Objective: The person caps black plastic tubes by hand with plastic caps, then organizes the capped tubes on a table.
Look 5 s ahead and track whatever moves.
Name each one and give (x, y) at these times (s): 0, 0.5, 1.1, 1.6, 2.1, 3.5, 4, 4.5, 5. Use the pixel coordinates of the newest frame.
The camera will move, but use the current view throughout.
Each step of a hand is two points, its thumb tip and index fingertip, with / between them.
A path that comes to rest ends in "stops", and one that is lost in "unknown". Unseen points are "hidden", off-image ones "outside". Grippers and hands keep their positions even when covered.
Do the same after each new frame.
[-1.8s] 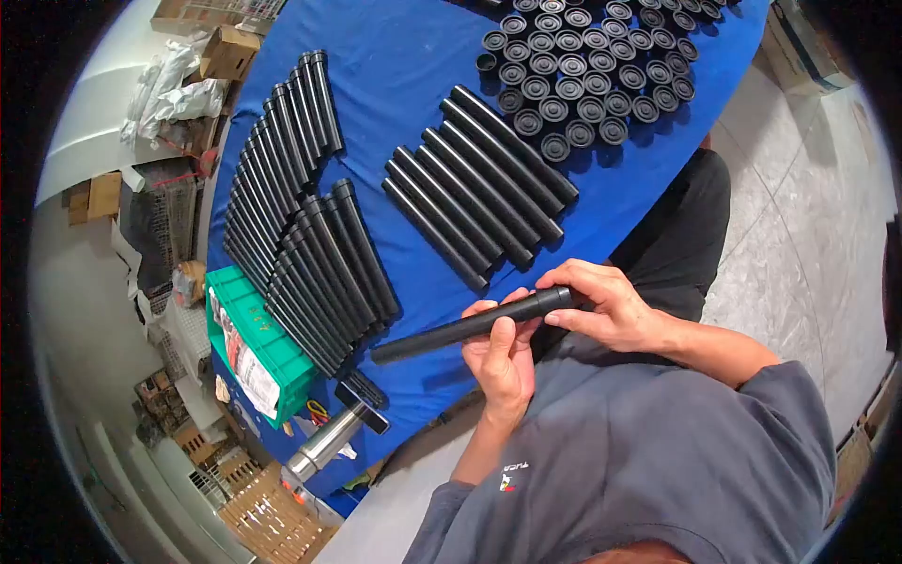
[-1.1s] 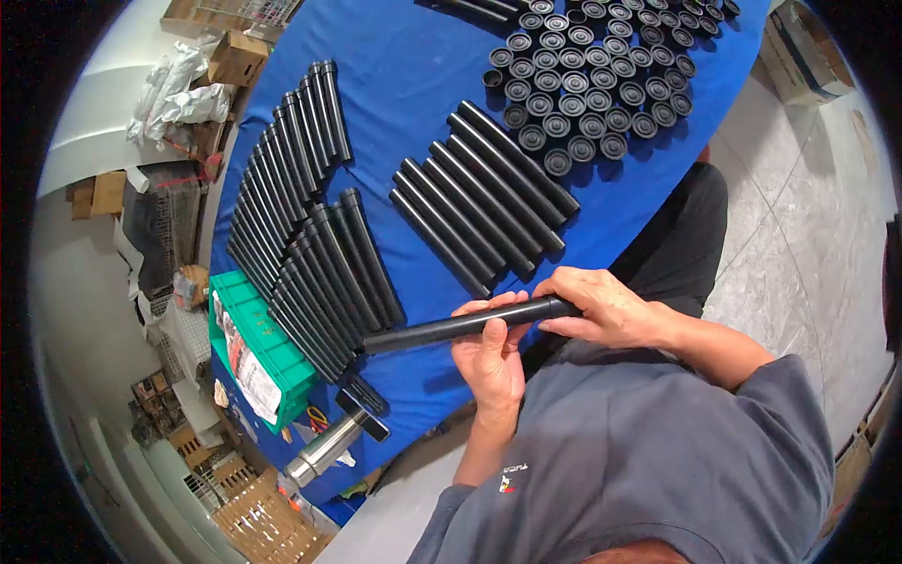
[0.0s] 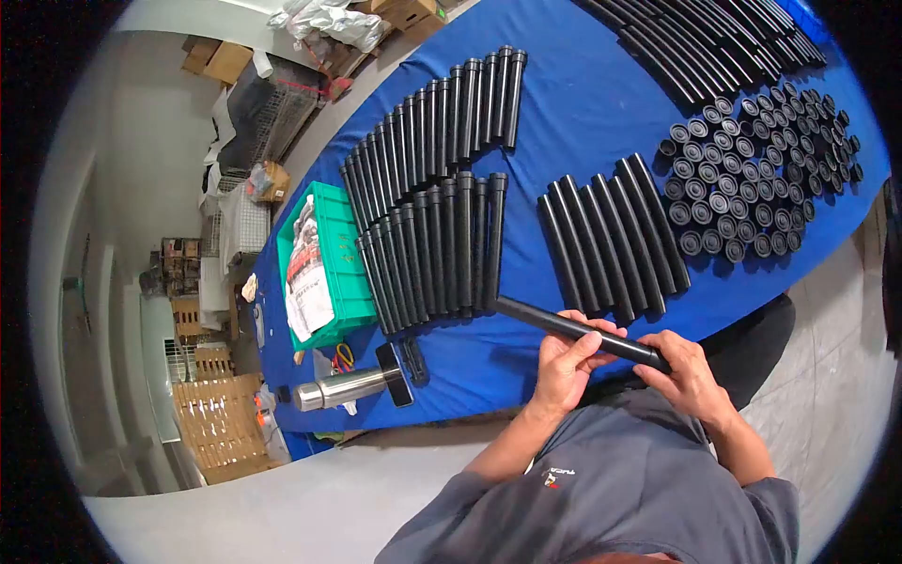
black plastic tube: (578, 331) (573, 334) (583, 333) (584, 337) (588, 331) (606, 345) (608, 374) (410, 237) (332, 192)
black plastic cap: (660, 360) (656, 361) (657, 367) (669, 368) (667, 366) (677, 375) (657, 380) (415, 200) (316, 157)
left hand: (594, 336)/(585, 322) (595, 338)/(585, 326) (594, 334)/(588, 320) (600, 340)/(590, 325) (601, 333)/(593, 318) (537, 317)/(528, 284) (593, 391)/(603, 361) (422, 251)/(413, 238) (336, 187)/(329, 195)
right hand: (637, 374)/(644, 344) (638, 373)/(644, 345) (634, 372)/(638, 343) (637, 373)/(644, 340) (637, 369)/(645, 340) (664, 381)/(662, 362) (648, 391)/(648, 364) (675, 342)/(688, 338) (688, 305)/(704, 319)

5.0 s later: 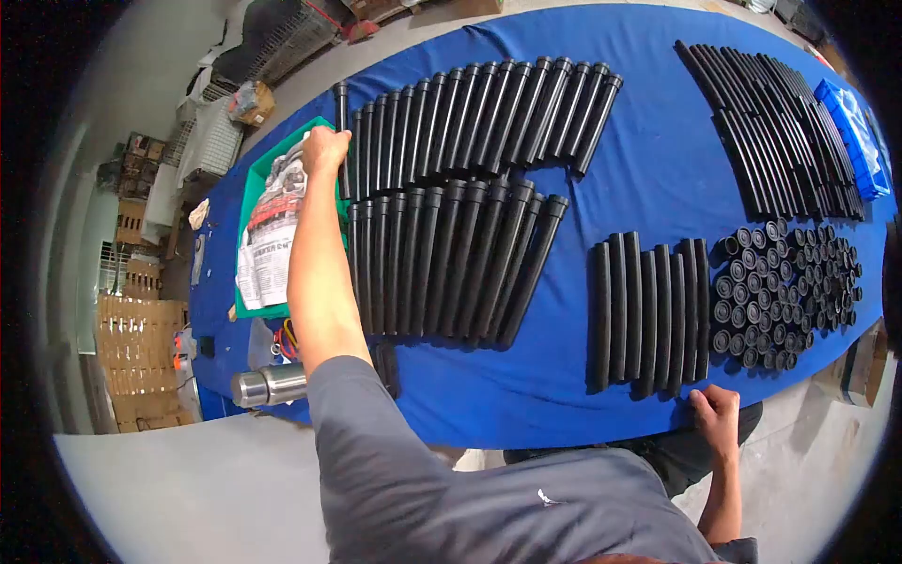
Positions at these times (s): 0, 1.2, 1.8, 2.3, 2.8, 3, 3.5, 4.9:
black plastic tube: (342, 138) (356, 143) (366, 152) stops
black plastic cap: (340, 89) (358, 107) stops
black plastic tube: (599, 317) (599, 317) (599, 317) (582, 323) (581, 322) (580, 323) (578, 320) (626, 447)
black plastic cap: (737, 343) (737, 343) (737, 343) (737, 343) (747, 360) (746, 372) (739, 385) (739, 385)
left hand: (348, 134)/(334, 140) (367, 148)/(343, 152) (615, 346)/(618, 309) (585, 333)/(569, 306) (585, 332)/(575, 309) (586, 332)/(575, 310) (586, 333)/(569, 302) (594, 453)/(604, 433)
right hand: (695, 391)/(704, 407) (693, 397)/(702, 409) (699, 404)/(703, 407) (740, 390)/(760, 373) (737, 372)/(752, 361) (738, 381)/(754, 371) (727, 410)/(756, 408) (645, 465)/(647, 429)

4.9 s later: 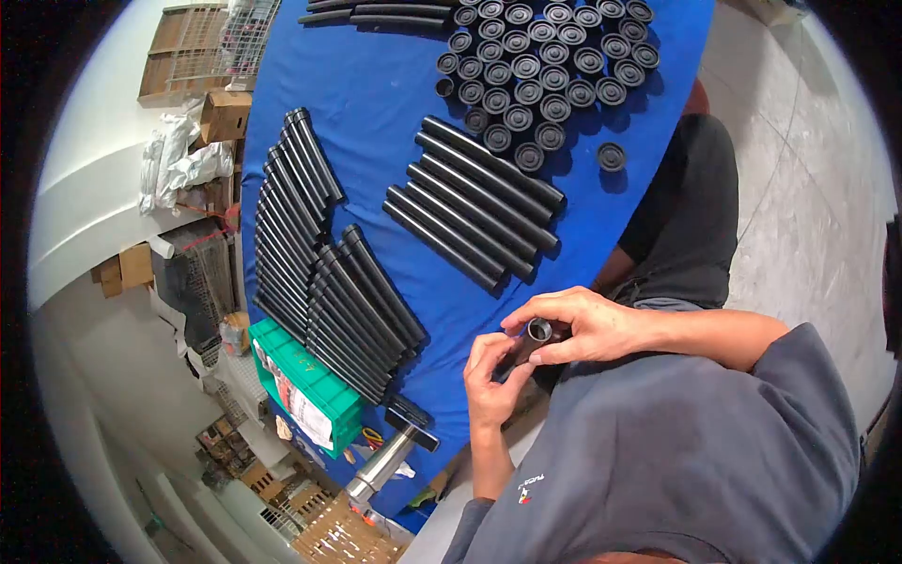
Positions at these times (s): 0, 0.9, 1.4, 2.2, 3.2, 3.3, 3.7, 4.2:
black plastic tube: (524, 347) (515, 344) (527, 346) (533, 365) (544, 360) (516, 356) (481, 349) (455, 347)
left hand: (531, 361)/(516, 343) (504, 363)/(513, 352) (529, 359)/(516, 339) (535, 389)/(528, 357) (522, 378)/(525, 364) (501, 373)/(499, 365) (501, 360)/(485, 322) (471, 353)/(455, 328)
right hand: (533, 359)/(509, 325) (541, 358)/(526, 333) (543, 365)/(514, 332) (542, 377)/(519, 347) (537, 378)/(541, 349) (537, 353)/(537, 329) (536, 326)/(538, 306) (610, 195)/(589, 165)

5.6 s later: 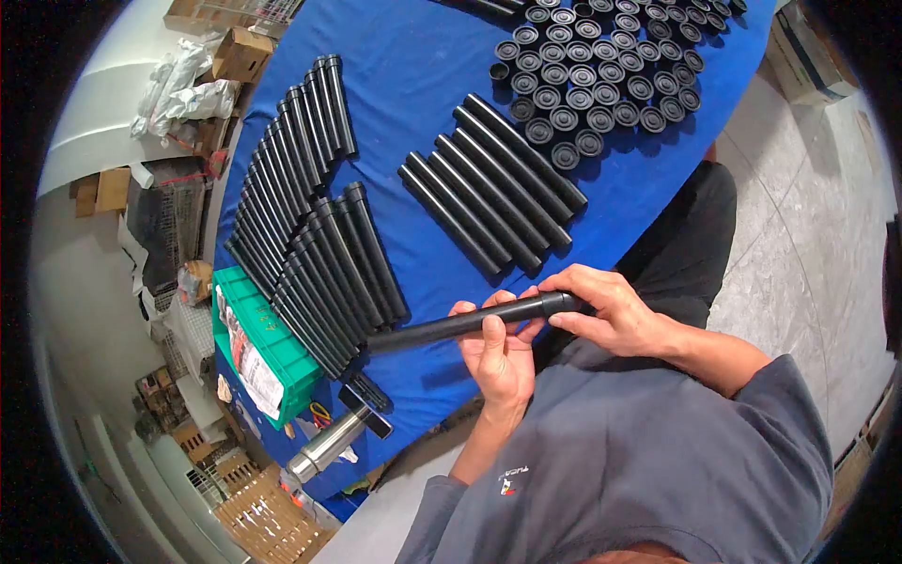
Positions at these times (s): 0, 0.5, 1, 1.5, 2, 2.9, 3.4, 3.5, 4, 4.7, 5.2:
black plastic tube: (462, 324) (459, 324) (471, 335) (466, 327) (482, 327) (465, 325) (475, 325) (475, 324) (428, 322) (490, 320) (493, 317)
black plastic cap: (561, 303) (558, 300) (564, 302) (553, 310) (566, 297) (551, 315) (568, 310) (569, 310) (572, 312) (577, 314) (583, 307)
left hand: (490, 321)/(469, 302) (484, 322)/(466, 302) (490, 336)/(478, 312) (471, 339)/(461, 309) (473, 336)/(463, 316) (467, 324)/(463, 308) (480, 325)/(469, 313) (479, 322)/(467, 311) (481, 320)/(467, 302) (471, 325)/(467, 303) (480, 327)/(470, 303)
right hand: (556, 323)/(541, 290) (545, 325)/(536, 282) (549, 325)/(543, 292) (560, 342)/(537, 258) (544, 322)/(538, 296) (544, 333)/(535, 305) (554, 328)/(544, 298) (555, 329)/(544, 297) (558, 334)/(542, 300) (555, 337)/(544, 309) (555, 331)/(548, 301)

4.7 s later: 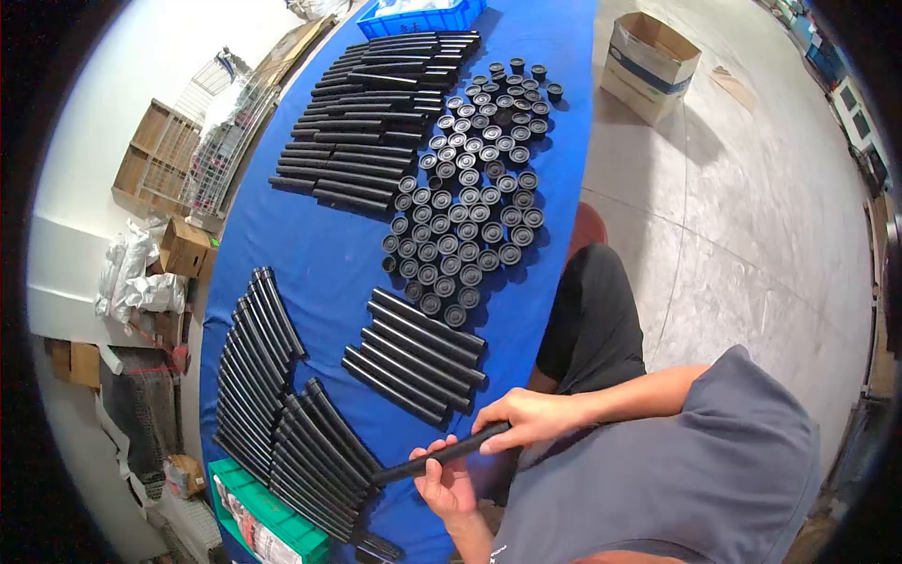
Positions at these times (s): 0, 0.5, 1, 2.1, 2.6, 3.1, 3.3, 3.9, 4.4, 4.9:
black plastic tube: (440, 455) (440, 452) (436, 454) (439, 455) (478, 445) (391, 434) (239, 439) (224, 444) stops
black plastic cap: (502, 427) (502, 421) (492, 432) (503, 431) (523, 395) (387, 386) (218, 406) (205, 422) (211, 423) (214, 429)
left hand: (429, 464)/(420, 449) (435, 463)/(422, 448) (438, 460)/(425, 445) (434, 463)/(423, 448) (422, 496)/(419, 480) (403, 467)/(379, 454) (261, 455)/(251, 454) (232, 446)/(227, 453) (236, 446)/(233, 451) (237, 445)/(226, 458)
right hand: (492, 450)/(478, 433) (488, 445)/(476, 427) (486, 453)/(474, 429) (490, 452)/(475, 433) (519, 414)/(505, 400) (492, 333)/(490, 328) (502, 311)/(512, 309) stops

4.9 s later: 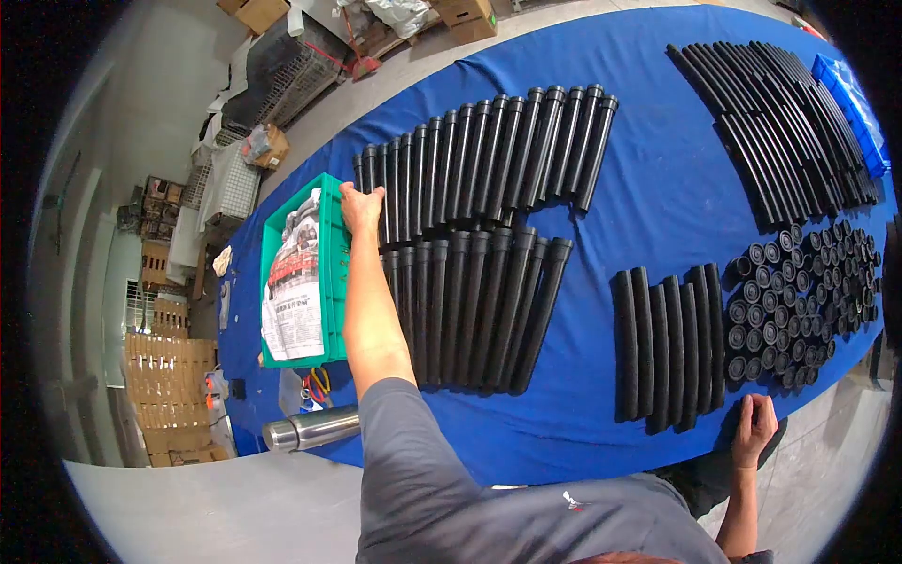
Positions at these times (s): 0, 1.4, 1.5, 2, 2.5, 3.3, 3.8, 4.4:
black plastic tube: (627, 345) (627, 345) (627, 345) (611, 349) (598, 346) (598, 345) (594, 347) (613, 458)
black plastic cap: (741, 268) (741, 268) (741, 268) (741, 268) (750, 321) (753, 402) stops
left hand: (378, 189)/(350, 186) (440, 233)/(429, 214) (538, 299)/(529, 271) (615, 371)/(604, 346) (615, 371)/(612, 354) (614, 369)/(609, 351) (614, 374)/(615, 344) (611, 476)/(608, 442)
right hand: (751, 397)/(750, 402) (749, 404)/(752, 406) (749, 405)/(752, 408) (770, 367)/(784, 352) (739, 261)/(739, 253) (742, 415)/(776, 386) (695, 476)/(717, 452) (642, 486)/(652, 458)

